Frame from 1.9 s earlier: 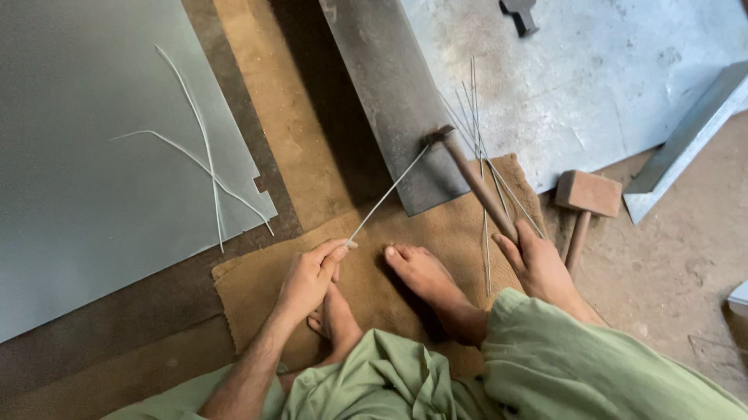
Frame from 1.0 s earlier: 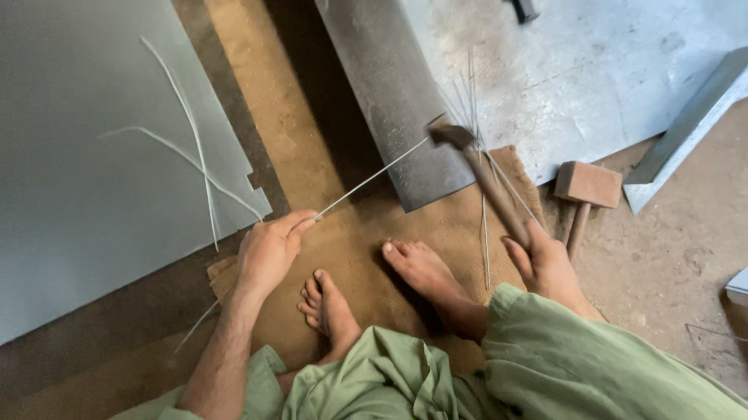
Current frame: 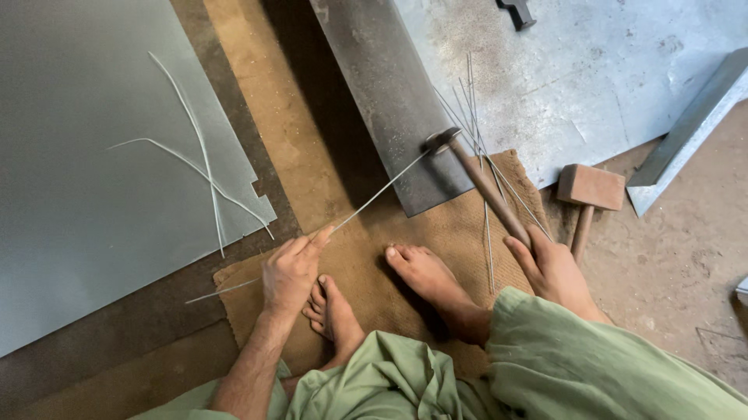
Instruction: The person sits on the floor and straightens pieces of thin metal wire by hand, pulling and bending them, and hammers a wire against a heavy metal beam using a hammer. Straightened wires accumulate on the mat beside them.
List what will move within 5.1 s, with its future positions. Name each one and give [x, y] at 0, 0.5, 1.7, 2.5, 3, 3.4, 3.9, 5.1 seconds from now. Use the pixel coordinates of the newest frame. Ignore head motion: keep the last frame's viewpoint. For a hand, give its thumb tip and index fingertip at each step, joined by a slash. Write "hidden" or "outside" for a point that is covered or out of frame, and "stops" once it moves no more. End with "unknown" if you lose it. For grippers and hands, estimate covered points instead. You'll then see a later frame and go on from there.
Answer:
metal hammer with wooden handle: [484, 188] [477, 196] [433, 149] [482, 140] [445, 127] [459, 141] [464, 171] [486, 169]
thin metal wire: [318, 241] [345, 231] [402, 207] [415, 141] [416, 163] [414, 169] [415, 163] [412, 130]
left hand: [321, 246]/[329, 226] [363, 222]/[365, 209] [418, 214]/[408, 207] [431, 243]/[434, 239] [434, 248]/[436, 248] [433, 252]/[437, 251] [436, 252]/[440, 255] [432, 216]/[424, 219]
right hand: [511, 248]/[522, 250] [504, 252]/[521, 254] [460, 220]/[459, 206] [469, 200]/[473, 204] [460, 175]/[472, 181] [476, 197]/[491, 203] [486, 229]/[499, 226] [500, 227]/[513, 235]

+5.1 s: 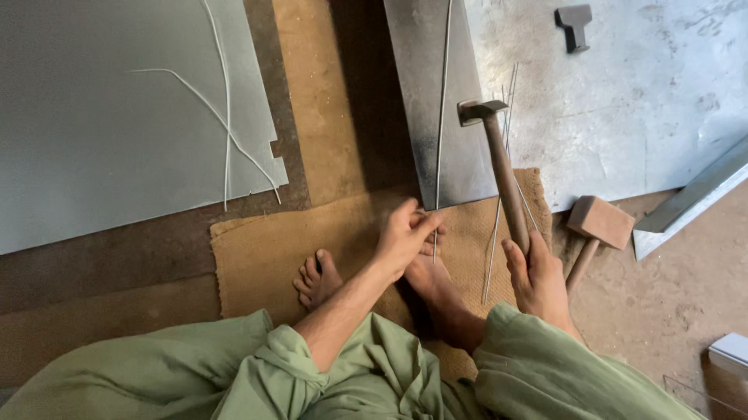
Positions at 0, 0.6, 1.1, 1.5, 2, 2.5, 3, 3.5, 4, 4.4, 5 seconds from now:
metal hammer with wooden handle: [505, 181] [497, 220] [487, 162] [488, 137] [501, 191] [499, 216] [484, 208] [498, 213] [487, 229] [498, 193] [495, 221]
thin metal wire: [441, 126] [446, 117] [443, 114] [442, 127] [447, 120] [445, 124] [449, 118] [457, 117] [458, 106] [455, 121] [451, 118]
left hand: [441, 215]/[431, 217] [441, 206]/[435, 209] [437, 208]/[433, 211] [437, 214]/[428, 220] [440, 205]/[434, 206] [436, 210]/[428, 215] [437, 221]/[429, 213] [442, 207]/[431, 206] [442, 208]/[431, 208] [428, 223]/[425, 219] [428, 225]/[434, 219]
right hand: [506, 240]/[515, 251] [503, 274]/[519, 282] [491, 223]/[507, 232] [487, 194]/[504, 201] [508, 245]/[516, 254] [509, 268]/[524, 274] [500, 263]/[511, 266] [511, 270]/[527, 281] [504, 283]/[520, 288] [504, 251]/[521, 258] [508, 272]/[524, 281]

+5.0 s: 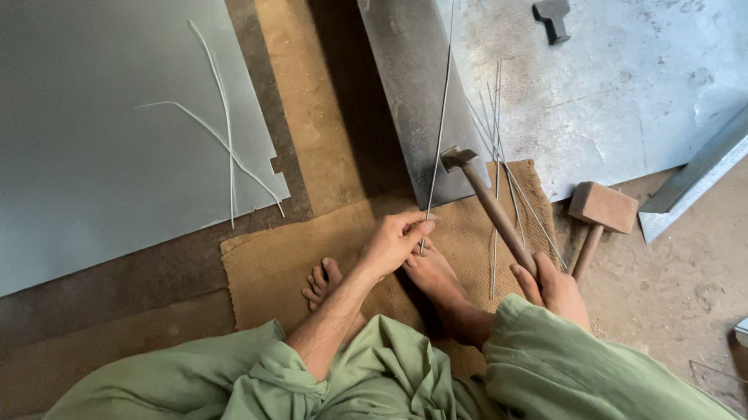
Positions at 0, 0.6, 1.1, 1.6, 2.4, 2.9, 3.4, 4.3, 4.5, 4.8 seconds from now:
metal hammer with wooden handle: [497, 216] [493, 207] [524, 201] [485, 153] [491, 218] [488, 172] [494, 216] [493, 202] [511, 193] [505, 158]
thin metal wire: [442, 119] [436, 154] [442, 151] [439, 160] [442, 148] [438, 163] [442, 137] [433, 209] [433, 214] [435, 224]
left hand: [430, 226]/[436, 219] [423, 272]/[428, 270] [434, 235]/[437, 234] [433, 238]/[439, 235] [434, 227]/[442, 228] [432, 241]/[437, 243] [440, 210]/[436, 216] [438, 233]/[441, 228] [437, 245]/[439, 241] [439, 253]/[440, 254]
right hand: [514, 266]/[531, 274] [512, 263]/[531, 267] [524, 259]/[541, 265] [496, 210]/[517, 217] [509, 270]/[523, 277] [503, 229]/[519, 230] [511, 266]/[532, 272] [503, 256]/[519, 268] [515, 254]/[527, 262] [507, 218]/[521, 229]

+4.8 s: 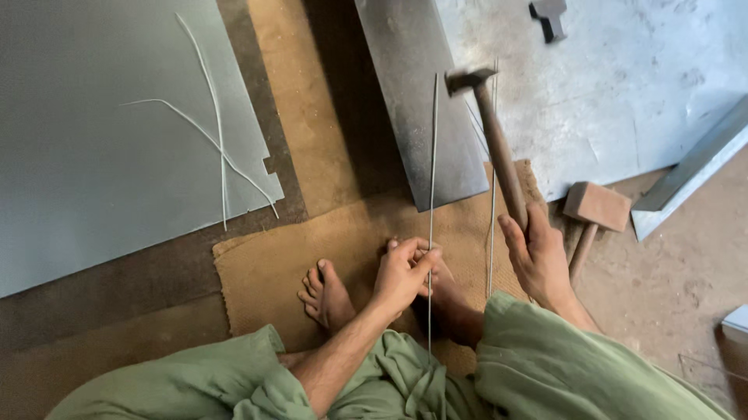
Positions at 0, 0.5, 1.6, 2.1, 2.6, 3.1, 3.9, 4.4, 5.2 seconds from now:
metal hammer with wooden handle: [501, 157] [484, 145] [477, 163] [478, 183] [482, 207] [494, 192] [474, 198] [500, 189] [484, 219]
thin metal wire: [431, 224] [429, 240] [427, 211] [429, 195] [431, 192] [429, 163] [435, 129] [440, 113] [434, 116]
left hand: [436, 253]/[437, 254] [435, 257]/[436, 255] [429, 238]/[437, 232] [431, 223]/[440, 217] [435, 219]/[438, 221] [443, 248]/[443, 236] [441, 242]/[441, 228] [442, 205]/[429, 209] [433, 226]/[430, 227]
right hand: [504, 217]/[518, 228] [494, 201]/[511, 215] [494, 221]/[510, 225] [494, 239]/[511, 240] [502, 261]/[517, 265] [505, 247]/[525, 254] [494, 252]/[508, 252] [513, 247]/[523, 259] [505, 273]/[523, 280]

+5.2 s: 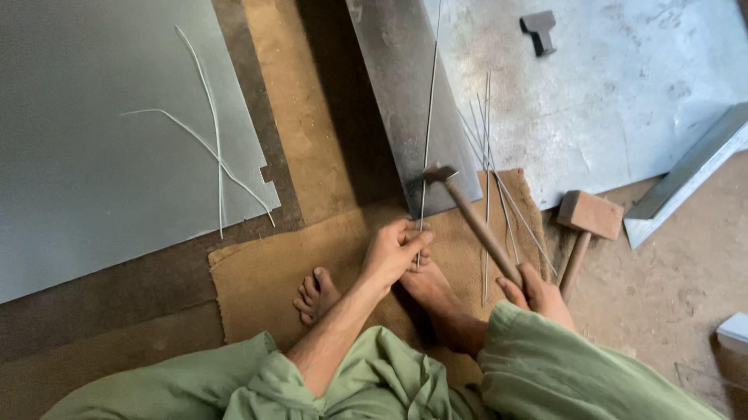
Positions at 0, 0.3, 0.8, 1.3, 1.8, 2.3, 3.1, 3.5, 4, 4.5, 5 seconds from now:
metal hammer with wooden handle: [479, 228] [481, 202] [470, 161] [499, 135] [580, 198] [481, 191] [480, 235] [525, 200] [535, 193] [504, 213] [478, 212]
thin metal wire: [429, 126] [428, 159] [413, 213] [443, 127] [514, 145] stops
thin curved metal wire: [206, 146] [206, 146] [206, 146] [206, 146] [206, 146] [198, 139] [376, 137] [388, 180] [385, 185] [373, 193] [355, 201]
left hand: [429, 234]/[425, 235] [419, 279]/[416, 279] [406, 327]/[405, 328] [444, 285]/[442, 286] [272, 171]/[260, 177] [245, 171]/[235, 181] [347, 199]/[354, 190] [350, 220]/[353, 207] [348, 222]/[351, 207] [328, 235]/[330, 223] [304, 256]/[306, 245]
right hand: [500, 281]/[519, 288] [499, 260]/[521, 270] [484, 216]/[499, 226] [506, 205]/[506, 216] [543, 191]/[546, 186] [478, 237]/[481, 243] [469, 273]/[477, 255] [531, 271]/[549, 239] [539, 271]/[558, 238] [519, 269]/[533, 238] [497, 273]/[504, 237]

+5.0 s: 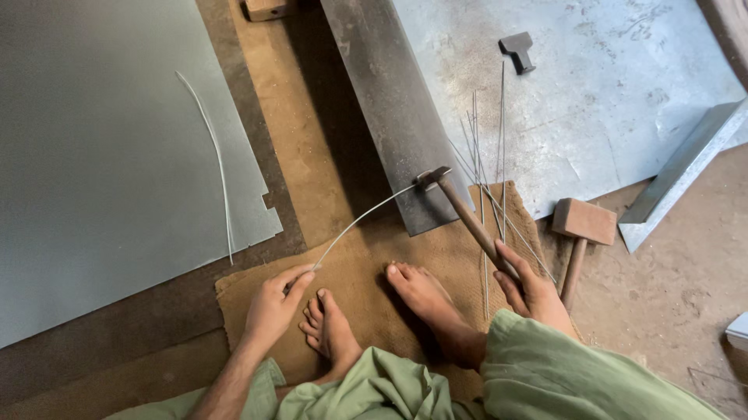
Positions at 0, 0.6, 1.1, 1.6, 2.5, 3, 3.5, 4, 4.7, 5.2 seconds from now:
metal hammer with wooden handle: [475, 225] [502, 246] [479, 218] [514, 211] [477, 234] [495, 201] [483, 200] [509, 209] [487, 216] [513, 225]
thin curved metal wire: [354, 222] [334, 193] [390, 290] [340, 195] [372, 235] [375, 234] [391, 227] [397, 202] [422, 184] [433, 176]
left hand: [308, 279]/[309, 268] [280, 263]/[281, 245] [316, 315]/[337, 298] [298, 267]/[297, 254] [314, 275]/[318, 261] [310, 292]/[318, 271] [336, 277]/[341, 263] [356, 264]/[358, 254] [379, 239]/[380, 228] [390, 224]/[389, 213]
right hand: [498, 285]/[502, 249] [519, 304]/[529, 271] [498, 275]/[504, 241] [523, 275]/[540, 244] [491, 288]/[501, 254] [508, 259]/[517, 224] [499, 257]/[506, 222] [514, 272]/[527, 238] [510, 280]/[515, 246] [520, 280]/[531, 249]

